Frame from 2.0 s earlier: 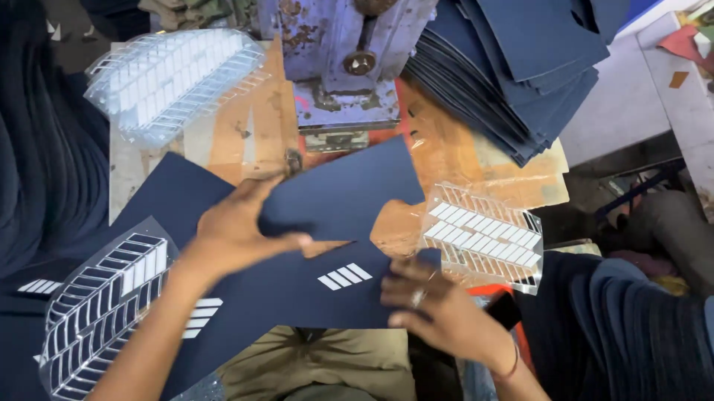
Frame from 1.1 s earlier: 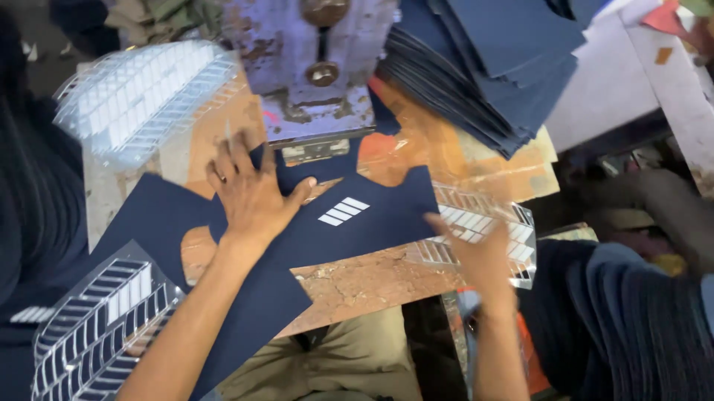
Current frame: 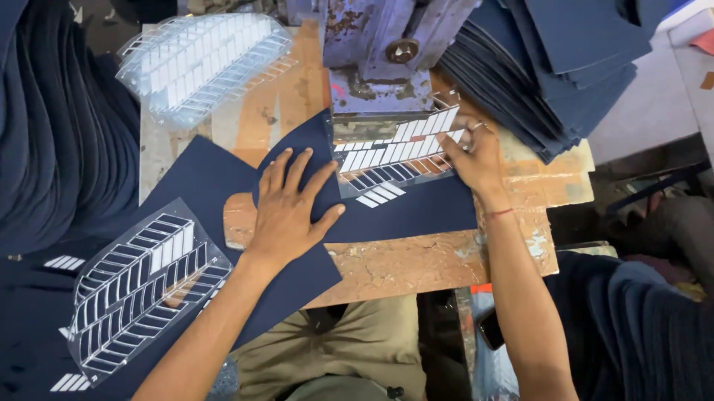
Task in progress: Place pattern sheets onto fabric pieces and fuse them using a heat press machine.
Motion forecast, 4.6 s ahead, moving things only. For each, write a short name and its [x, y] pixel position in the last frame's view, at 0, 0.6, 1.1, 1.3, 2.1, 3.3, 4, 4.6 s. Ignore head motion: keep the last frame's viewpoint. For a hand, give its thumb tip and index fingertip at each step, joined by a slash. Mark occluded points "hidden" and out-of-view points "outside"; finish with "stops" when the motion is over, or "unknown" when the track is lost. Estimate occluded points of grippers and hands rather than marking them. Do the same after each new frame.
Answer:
navy fabric shoe upper: [190, 267] [190, 267] [190, 267] [207, 274] [211, 293] [75, 368] stops
clear pattern sheet with few white stripes: [147, 287] [147, 287] [147, 287] [165, 289] [176, 400] hidden hidden hidden
clear pattern sheet with white stripes: hidden hidden hidden hidden hidden [214, 69] [227, 63] [355, 319]
left hand: [341, 207]/[328, 160] [344, 205]/[336, 166] [327, 208]/[324, 169] [212, 230]/[198, 192] [175, 250]/[188, 237] [196, 109]/[129, 80] [192, 93]/[152, 46] [307, 309]/[329, 279]
right hand: [441, 138]/[446, 124] [444, 132]/[449, 118] [452, 137]/[460, 117] [487, 192]/[499, 171] outside [468, 231]/[474, 223] [465, 228]/[471, 222] [405, 291]/[399, 253]

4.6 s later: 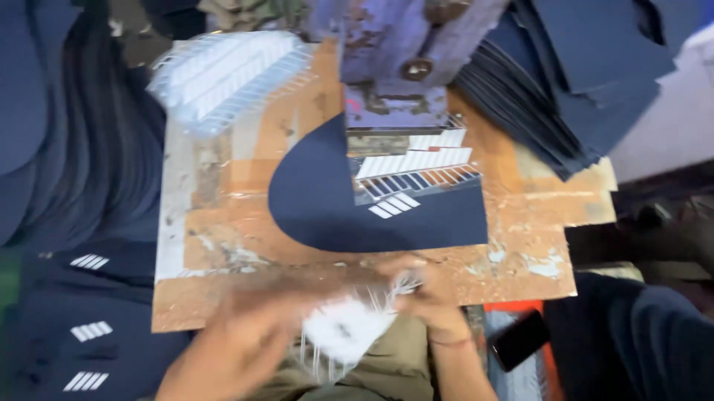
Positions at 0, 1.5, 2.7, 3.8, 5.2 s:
navy fabric shoe upper: [368, 189] [368, 189] [368, 189] [368, 189] [190, 328]
navy fabric shoe upper: hidden [368, 234] [362, 193] [361, 194] [354, 187]
clear pattern sheet with white stripes: [415, 162] [415, 162] [415, 162] [415, 162] [201, 305]
clear pattern sheet with white stripes: [351, 323] [523, 243] [560, 264] [406, 148] [402, 154]
left hand: [304, 312]/[326, 283] [317, 199]/[316, 164] [353, 212]/[333, 163] [357, 211]/[342, 165] [135, 364]/[122, 326]
right hand: [403, 298]/[397, 260] [436, 328]/[421, 298] [596, 285]/[608, 287] [450, 143]/[458, 129] [423, 270]/[437, 223]

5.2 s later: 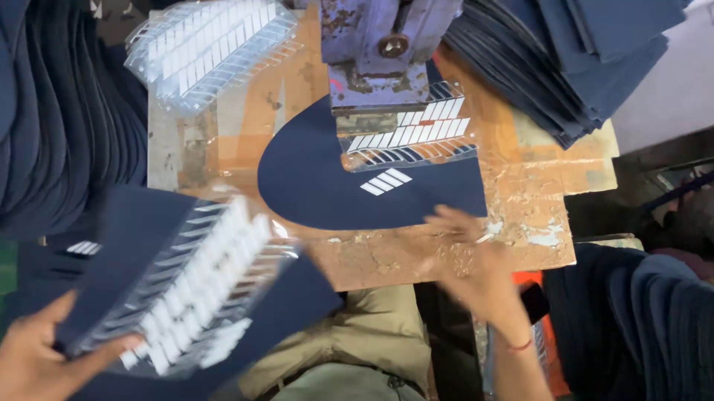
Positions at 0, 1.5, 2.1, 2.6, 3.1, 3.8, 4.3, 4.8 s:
navy fabric shoe upper: [190, 306] [83, 340] [87, 292] stops
navy fabric shoe upper: [357, 167] [357, 167] [368, 169] [292, 231] [214, 255] stops
navy fabric shoe upper: hidden hidden hidden outside [464, 195] [373, 170] [388, 168] [378, 176]
clear pattern sheet with white stripes: [201, 284] [476, 196] [563, 226] [563, 226] [563, 226] [563, 226] [558, 247] [376, 170]
clear pattern sheet with white stripes: [407, 131] [407, 131] [420, 134] [300, 191] [220, 229] stops
left hand: [137, 340]/[124, 302] [87, 348]/[20, 400] [375, 146]/[343, 79] [249, 221]/[209, 179] [264, 179]/[280, 148] [358, 153]/[313, 100] [364, 183]/[342, 133] [355, 197]/[346, 140]
right hand: [427, 254]/[443, 206] [545, 212]/[549, 211] [607, 202]/[645, 188] outside [499, 254]/[472, 227] [402, 163]/[415, 122] [602, 262]/[625, 265] [458, 189]/[462, 179]

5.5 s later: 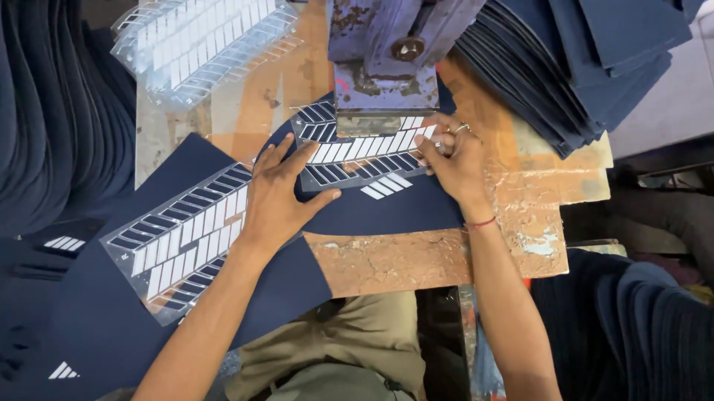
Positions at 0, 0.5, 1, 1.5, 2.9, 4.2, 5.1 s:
navy fabric shoe upper: [184, 267] [184, 267] [178, 283] [309, 259] [58, 340] stops
navy fabric shoe upper: [357, 178] [364, 177] [199, 255] stops
navy fabric shoe upper: hidden hidden hidden hidden hidden [595, 71] [385, 175]
clear pattern sheet with white stripes: [363, 147] [366, 151] [171, 248] stops
clear pattern sheet with white stripes: [184, 239] [184, 239] [184, 257] [338, 254] [479, 217] [521, 238] [521, 238]
left hand: [337, 195]/[314, 144] [338, 197]/[315, 148] [128, 270]/[93, 263] [272, 228]/[272, 225] [158, 257]/[67, 236] [257, 205]/[258, 157] [357, 161]/[314, 108]
right hand: [418, 139]/[425, 123] [420, 139]/[428, 121] [449, 230]/[458, 212] [375, 239]/[405, 172] [525, 225]/[536, 229] [566, 204]/[551, 168] [412, 171]/[426, 130]

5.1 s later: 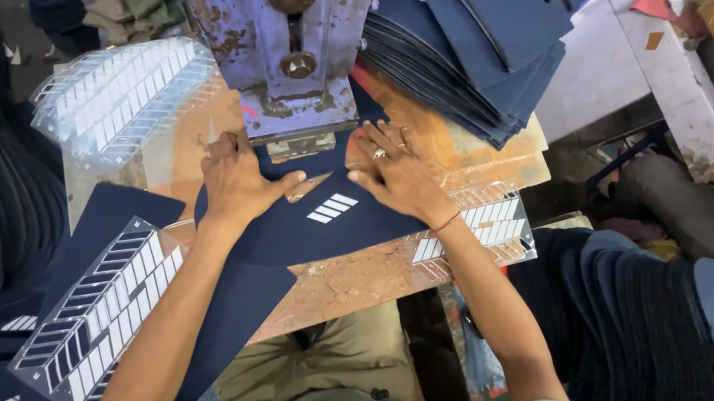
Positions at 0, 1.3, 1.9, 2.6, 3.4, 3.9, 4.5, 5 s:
navy fabric shoe upper: [134, 306] [134, 306] [134, 306] [133, 331] [294, 275] [71, 400] [38, 380] [38, 380]
navy fabric shoe upper: [307, 195] [287, 197] [293, 192] [300, 194] [300, 194] [300, 194] [300, 194] [319, 197]
clear pattern sheet with white stripes: [98, 312] [98, 312] [98, 312] [113, 328] [261, 327] [438, 201] [440, 208] [473, 226]
clear pattern sheet with white stripes: [474, 231] [301, 160] [301, 160] [297, 168] [297, 168] [297, 168] [297, 168] [320, 174]
left hand: [299, 179]/[247, 134] [288, 217]/[249, 162] [285, 215]/[254, 167] [83, 327]/[53, 320] [259, 212]/[265, 220] outside [139, 264]/[62, 246] [303, 175]/[259, 132]
right hand: [353, 181]/[360, 138] [367, 140]/[368, 124] [368, 136]/[374, 117] [419, 225]/[423, 209] [309, 353]/[277, 343] [489, 194]/[504, 173] [489, 197]/[507, 177] [518, 113]/[564, 73]

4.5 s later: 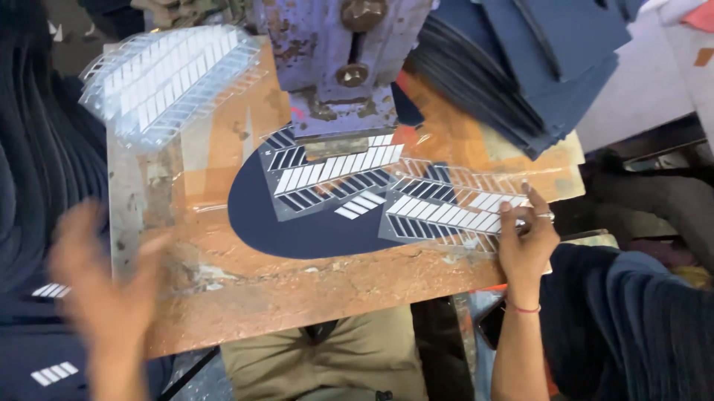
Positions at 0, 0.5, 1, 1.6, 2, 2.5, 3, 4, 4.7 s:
navy fabric shoe upper: [335, 189] [341, 193] [171, 293] [150, 290] stops
navy fabric shoe upper: hidden hidden [551, 13] [351, 221] [330, 179] [330, 184] [327, 178] [330, 186] [333, 183]
clear pattern sheet with white stripes: [457, 212] [495, 231] [495, 231] [495, 231] [495, 231] [495, 231] [487, 265] [296, 160] [298, 158]
clear pattern sheet with white stripes: [335, 167] [344, 170] [149, 292] [121, 289] stops
left hand: [161, 248]/[90, 224] [324, 171]/[283, 126] [117, 323]/[95, 285] [320, 222]/[276, 155] [299, 160]/[266, 121] [317, 180]/[271, 131] [322, 215]/[304, 168] [312, 209]/[289, 163] [299, 218]/[282, 170]
right hand: [506, 204]/[525, 186] [546, 123]/[596, 85] outside [415, 281]/[411, 253] [361, 166]/[368, 125] [444, 200]/[479, 160] [508, 235]/[515, 224] [358, 151]/[368, 127] [367, 161]/[375, 146]

